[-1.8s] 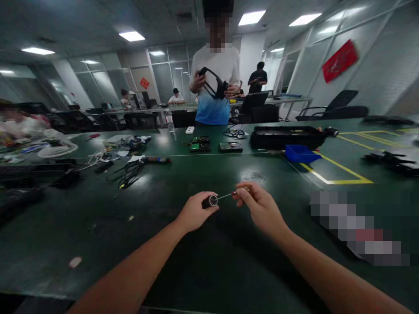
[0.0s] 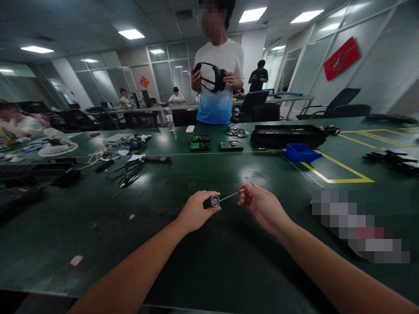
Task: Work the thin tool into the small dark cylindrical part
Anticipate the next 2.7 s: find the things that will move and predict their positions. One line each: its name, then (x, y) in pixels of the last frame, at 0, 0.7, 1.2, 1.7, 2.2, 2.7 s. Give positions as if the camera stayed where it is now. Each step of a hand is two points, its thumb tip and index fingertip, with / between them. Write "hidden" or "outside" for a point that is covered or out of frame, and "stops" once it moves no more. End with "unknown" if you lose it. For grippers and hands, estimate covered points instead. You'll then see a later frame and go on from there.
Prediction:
dark cylinder with silver rim: (212, 201) (213, 205) (210, 199) (214, 207) (217, 207) (184, 185)
left hand: (219, 209)/(221, 195) (219, 213)/(222, 198) (217, 205)/(216, 197) (223, 212)/(221, 204) (222, 210)/(221, 208) (185, 178)/(185, 179)
right hand: (245, 182)/(242, 188) (241, 189)/(236, 191) stops

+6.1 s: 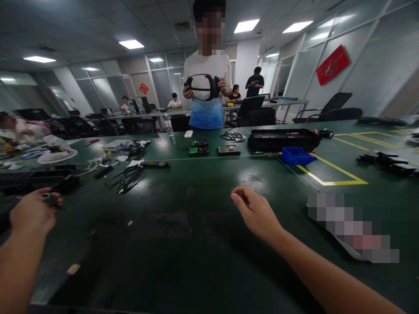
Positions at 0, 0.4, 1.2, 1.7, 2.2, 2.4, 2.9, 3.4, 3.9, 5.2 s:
dark cylinder with silver rim: (50, 200) (146, 182) (208, 204) (210, 203) (210, 203) (210, 202) (212, 205) (211, 204) (213, 207) (207, 200)
left hand: (53, 198)/(56, 189) (148, 182)/(150, 169) (211, 209)/(216, 202) (214, 208)/(218, 196) (214, 208)/(217, 196) (215, 208)/(218, 196) (217, 211)/(220, 200) (216, 210)/(220, 198) (216, 214)/(220, 200) (218, 202)/(214, 202)
right hand: (233, 195)/(231, 197) (232, 195)/(232, 197) (233, 196)/(231, 198) (235, 194)/(232, 192) (235, 194)/(233, 194) (235, 193)/(234, 196) (236, 191)/(234, 195) (244, 184)/(240, 191) (237, 189)/(235, 193) (239, 190)/(237, 192)

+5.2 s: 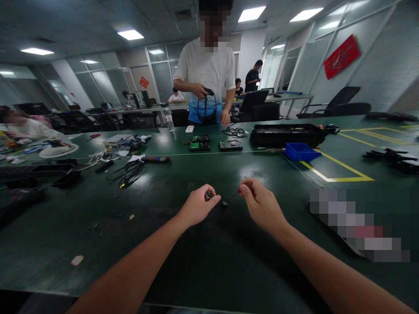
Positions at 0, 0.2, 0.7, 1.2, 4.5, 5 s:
dark cylinder with silver rim: (209, 195) (217, 202) (194, 195) (175, 189) hidden hidden
left hand: (220, 197)/(216, 197) (221, 205)/(224, 203) (226, 204)/(226, 205) (179, 178)/(181, 180) unknown

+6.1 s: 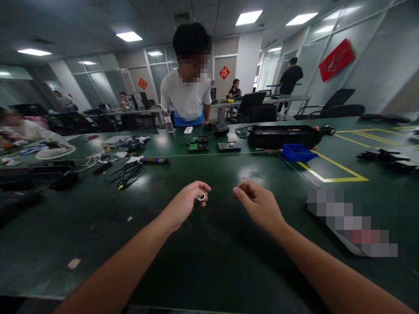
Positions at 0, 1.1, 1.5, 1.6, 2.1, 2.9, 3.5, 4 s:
dark cylinder with silver rim: (200, 196) (210, 200) (211, 202) (212, 203) (212, 203) (214, 207) (206, 193) (208, 195)
left hand: (203, 197)/(210, 192) (214, 206)/(218, 193) (215, 208)/(219, 195) (216, 209)/(220, 195) (216, 208)/(220, 195) (217, 213)/(221, 198) (211, 199)/(211, 188) (218, 197)/(217, 199)
right hand: (235, 188)/(236, 195) (238, 188)/(234, 189) (237, 191)/(234, 192) (238, 188)/(234, 192) (244, 179)/(241, 186) (233, 192)/(231, 193) (239, 188)/(236, 190) (240, 187)/(237, 188)

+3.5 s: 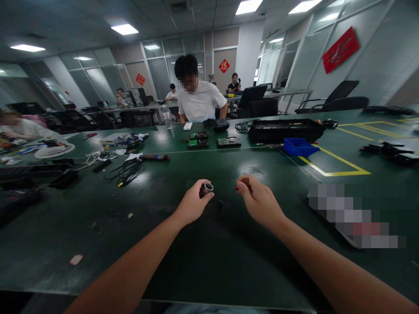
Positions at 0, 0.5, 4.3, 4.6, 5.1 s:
dark cylinder with silver rim: hidden hidden (40, 201) (131, 184) (211, 204)
left hand: (211, 194)/(211, 183) (218, 192)/(217, 194) (59, 195)/(64, 188) (134, 183)/(140, 176) (212, 210)/(217, 198)

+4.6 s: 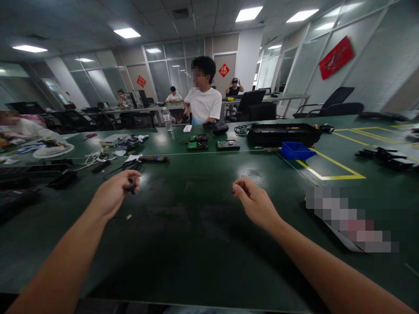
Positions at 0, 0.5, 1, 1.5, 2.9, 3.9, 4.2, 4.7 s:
dark cylinder with silver rim: (130, 185) (209, 206) (206, 199) (207, 200) (210, 201) stops
left hand: (133, 184)/(140, 177) (210, 211)/(215, 200) (210, 204)/(214, 193) (212, 204)/(216, 193) (215, 208)/(218, 193) stops
right hand: (235, 186)/(232, 188) (232, 187)/(232, 192) (237, 185)/(232, 184) (233, 187)/(234, 192) (238, 180)/(234, 185) (236, 185)/(233, 186) (241, 178)/(238, 185) (238, 180)/(235, 185)

